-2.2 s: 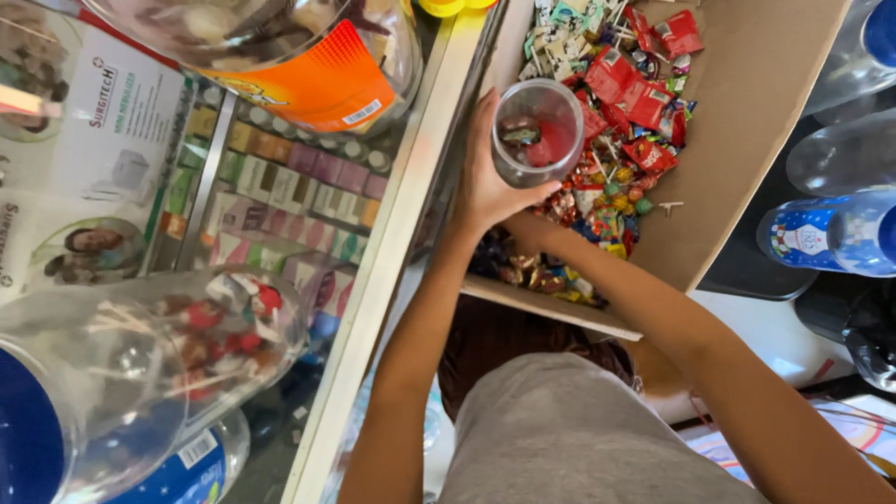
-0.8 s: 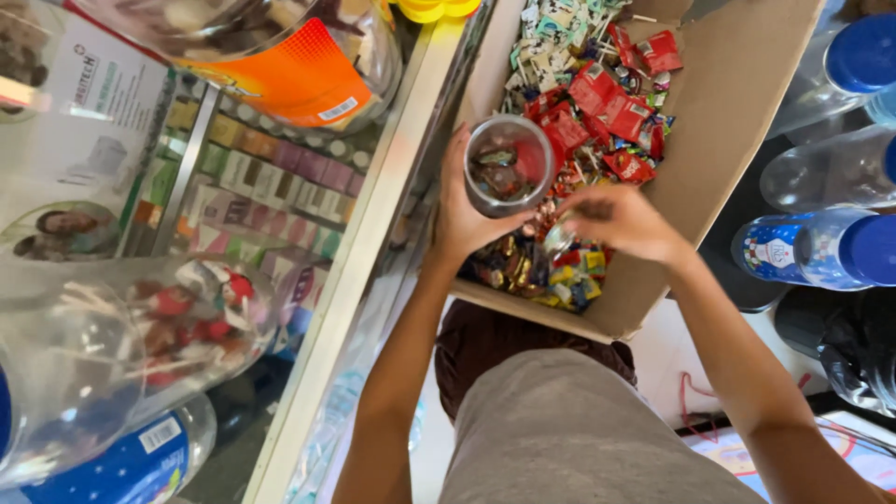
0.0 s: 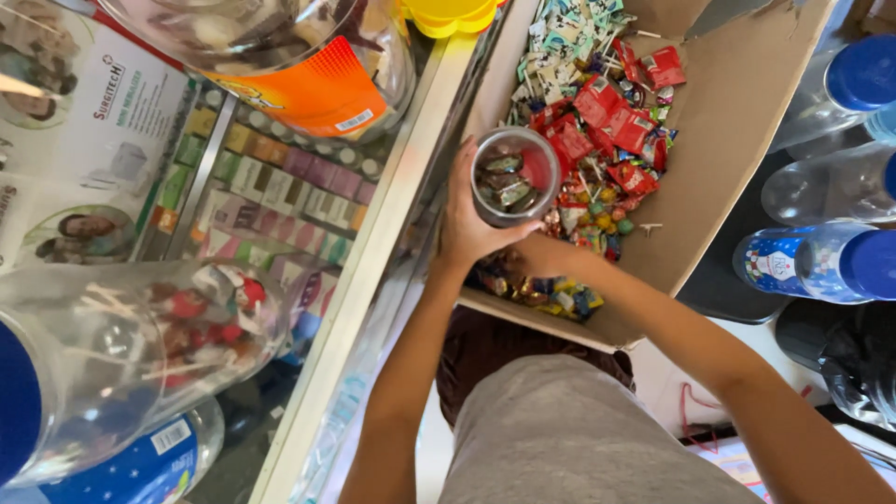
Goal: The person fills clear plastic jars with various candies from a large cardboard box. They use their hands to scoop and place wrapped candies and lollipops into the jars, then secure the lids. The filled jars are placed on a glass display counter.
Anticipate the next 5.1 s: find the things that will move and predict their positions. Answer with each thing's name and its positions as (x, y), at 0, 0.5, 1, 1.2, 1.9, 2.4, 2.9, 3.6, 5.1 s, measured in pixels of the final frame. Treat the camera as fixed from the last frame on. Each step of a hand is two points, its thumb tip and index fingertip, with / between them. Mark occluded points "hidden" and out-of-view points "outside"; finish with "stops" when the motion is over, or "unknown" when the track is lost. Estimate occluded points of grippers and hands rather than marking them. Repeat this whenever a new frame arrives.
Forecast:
gold-green wrapped candy: hidden hidden (542, 170) (507, 176) hidden hidden hidden hidden hidden
right hand: (510, 269)/(495, 253) (501, 270)/(495, 252) (554, 185)/(556, 161) (548, 179)/(549, 164) (525, 301)/(494, 273) (513, 246)/(501, 222) (524, 300)/(491, 253) (498, 253)/(495, 229) (522, 253)/(516, 254)

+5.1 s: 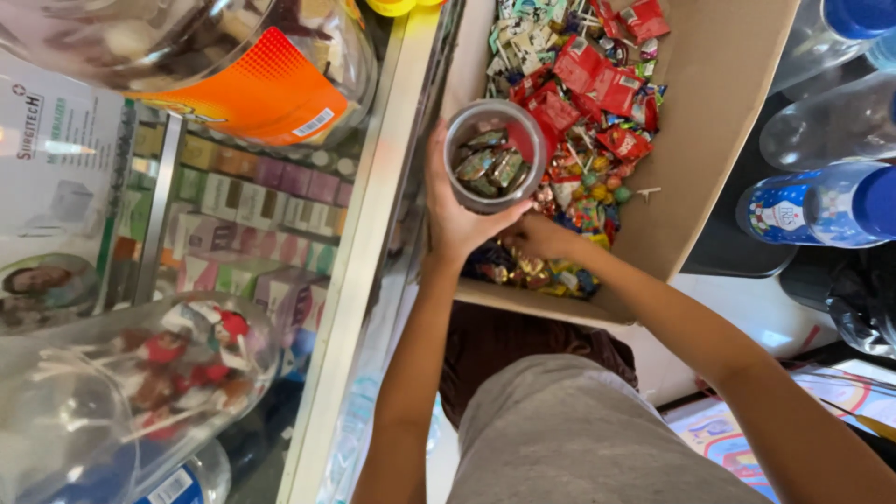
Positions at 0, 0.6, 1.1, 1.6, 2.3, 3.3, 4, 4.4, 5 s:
right hand: (513, 236)/(508, 237) (483, 263)/(464, 220) (458, 214)/(450, 188) (487, 193)/(461, 180) (477, 230)/(469, 200) (573, 184)/(568, 180) (463, 208)/(454, 185) (498, 191)/(454, 170) (467, 217)/(465, 188)

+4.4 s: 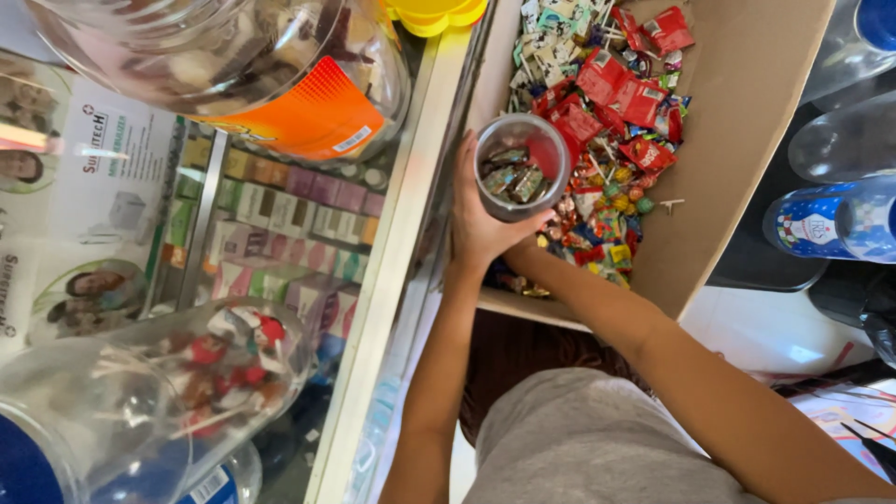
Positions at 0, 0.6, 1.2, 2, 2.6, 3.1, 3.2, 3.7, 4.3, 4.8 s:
clear plastic jar: (519, 168) (518, 168) (522, 168) (517, 179) (508, 197) (504, 190) (504, 190) (516, 192) stops
round red jar lid: (552, 151) (552, 151) (552, 151) (552, 151) (553, 151) (604, 207) (621, 205) stops
gold-green wrapped candy: hidden hidden (596, 245) (519, 170) (519, 170) hidden hidden hidden hidden hidden
bunch of red candy packets: (619, 88) (619, 88) (619, 88) (619, 88) (619, 88) (619, 88) (619, 88) (619, 88) (593, 74) (636, 97)
left hand: (550, 212)/(471, 142) (548, 209)/(470, 140) (552, 212)/(478, 140) (548, 224)/(465, 155) (547, 240)/(450, 182) (546, 220)/(449, 183) (539, 219)/(449, 180) (635, 211)/(631, 189) (600, 93)/(591, 65) (657, 98)/(603, 66)
right hand: (521, 195)/(477, 176) (488, 222)/(486, 193) (620, 259)/(613, 245) (663, 156)/(659, 174) (557, 186)/(551, 171) (623, 208)/(614, 204) (616, 180)/(602, 178) (621, 116)/(618, 106) (605, 108)/(615, 71) (616, 101)/(624, 106)

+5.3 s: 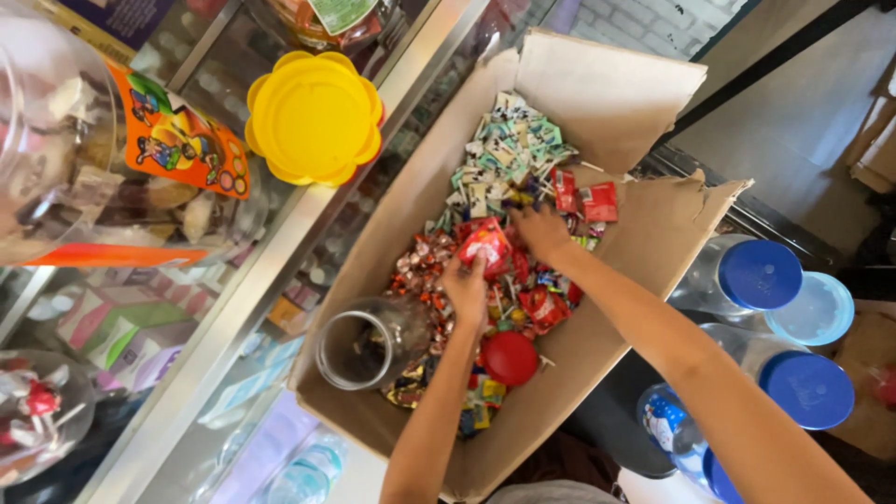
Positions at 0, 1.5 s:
bunch of red candy packets: (484, 249) (501, 258)

